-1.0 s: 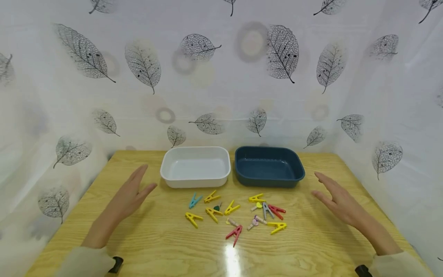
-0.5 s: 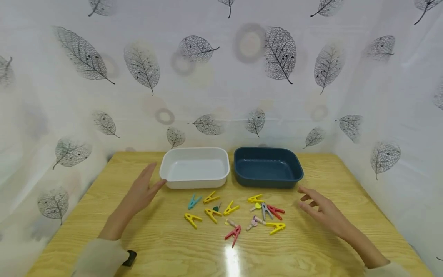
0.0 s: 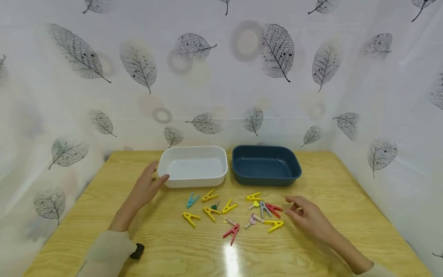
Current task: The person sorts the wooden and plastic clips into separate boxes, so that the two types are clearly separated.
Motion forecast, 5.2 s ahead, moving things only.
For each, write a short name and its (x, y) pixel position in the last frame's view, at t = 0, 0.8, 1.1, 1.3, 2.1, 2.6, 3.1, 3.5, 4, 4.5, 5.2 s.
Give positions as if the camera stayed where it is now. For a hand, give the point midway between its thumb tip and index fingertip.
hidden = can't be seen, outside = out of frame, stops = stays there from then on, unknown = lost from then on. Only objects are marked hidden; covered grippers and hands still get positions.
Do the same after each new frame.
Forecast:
red plastic clothespin: (273, 209) (273, 208) (273, 208) (274, 208) (280, 199) (278, 182) (264, 169) (250, 163) (230, 157) (213, 154) (203, 154)
right hand: (285, 205) (274, 208) (274, 209) (274, 210) (281, 202) (280, 186) (267, 173) (251, 167) (231, 161) (213, 157) (203, 157)

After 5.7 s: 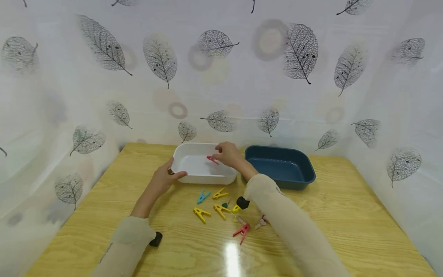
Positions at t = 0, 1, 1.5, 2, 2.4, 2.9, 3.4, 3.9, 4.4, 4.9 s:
right hand: (213, 153) (220, 155) (231, 160) (241, 167) (258, 175) (275, 188) (289, 198) (291, 213) (287, 224) (284, 228)

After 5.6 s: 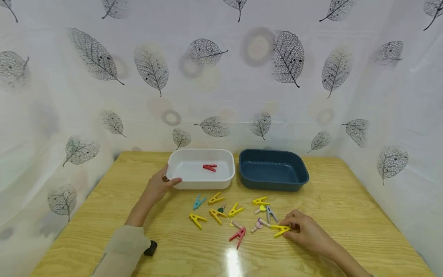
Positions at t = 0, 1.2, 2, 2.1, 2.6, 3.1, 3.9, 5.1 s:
yellow plastic clothespin: (282, 229) (285, 208) (270, 187) (267, 186) (254, 177) (235, 172) (215, 164) (194, 155)
right hand: (280, 232) (284, 211) (271, 191) (268, 189) (254, 181) (235, 175) (214, 166) (194, 157)

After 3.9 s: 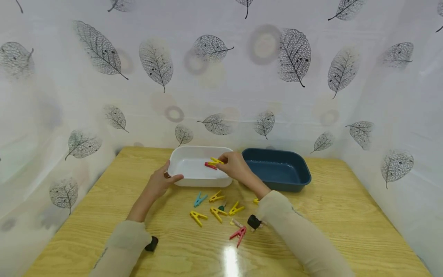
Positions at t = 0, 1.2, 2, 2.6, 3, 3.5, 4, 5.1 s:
yellow plastic clothespin: (217, 162) (196, 152) (194, 168) stops
right hand: (216, 164) (197, 154) (195, 155) (200, 154) (206, 156) (220, 161) (232, 170) (275, 193)

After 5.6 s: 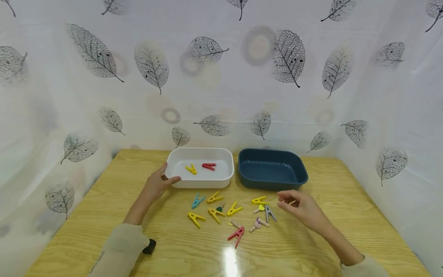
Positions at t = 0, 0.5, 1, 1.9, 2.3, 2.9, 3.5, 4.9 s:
gray plastic clothespin: (269, 212) (269, 212) (269, 213) (270, 211) (271, 211) (274, 211) (279, 206) (255, 173)
right hand: (277, 200) (273, 213) (273, 216) (275, 213) (270, 214) (274, 215) (281, 209) (256, 176)

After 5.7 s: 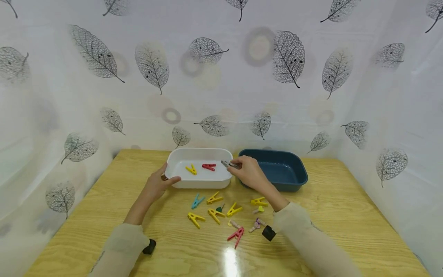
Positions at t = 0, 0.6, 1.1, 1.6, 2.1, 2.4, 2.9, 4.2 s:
gray plastic clothespin: (229, 165) (215, 159) (208, 155) (206, 155) (207, 172) stops
right hand: (228, 167) (212, 161) (206, 157) (204, 158) (206, 161) (209, 158) (214, 159) (239, 175)

